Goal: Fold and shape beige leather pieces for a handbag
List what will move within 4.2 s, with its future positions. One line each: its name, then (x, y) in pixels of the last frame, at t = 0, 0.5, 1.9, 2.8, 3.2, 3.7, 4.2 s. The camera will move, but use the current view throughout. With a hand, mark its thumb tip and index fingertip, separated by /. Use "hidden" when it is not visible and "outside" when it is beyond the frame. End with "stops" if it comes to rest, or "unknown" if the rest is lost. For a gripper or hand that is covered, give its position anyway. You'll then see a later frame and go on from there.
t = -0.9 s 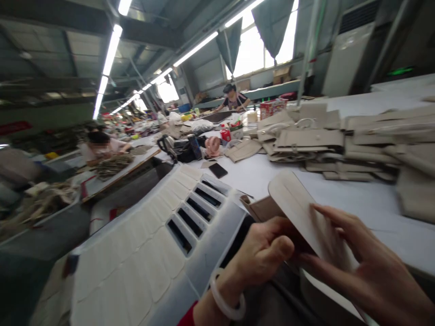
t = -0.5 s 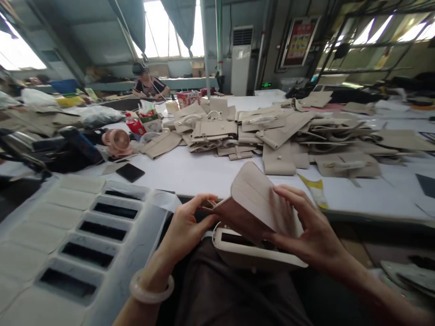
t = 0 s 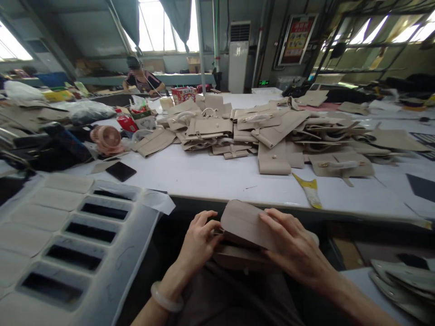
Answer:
oblong beige leather base panel: (257, 227) (246, 244) (254, 244) stops
beige leather handbag body: (250, 260) hidden (247, 268) (260, 275) (260, 277) stops
right hand: (273, 244)/(263, 217) (258, 262)/(238, 231) (226, 238)/(219, 233) (220, 244)/(210, 232) stops

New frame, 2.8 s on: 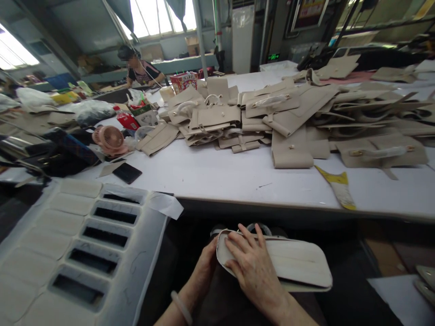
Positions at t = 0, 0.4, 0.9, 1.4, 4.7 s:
oblong beige leather base panel: (275, 260) (277, 260) (277, 261) (278, 261) (262, 259)
beige leather handbag body: (280, 284) (280, 287) (280, 290) (281, 292) (244, 271)
left hand: (217, 240)/(229, 234) (217, 241)/(229, 238) (219, 240)/(230, 232) (223, 242)/(230, 233) (344, 312)/(334, 275)
right hand: (234, 257)/(222, 243) (234, 257)/(222, 241) (232, 255)/(223, 241) (234, 257)/(224, 241) (313, 254)/(296, 255)

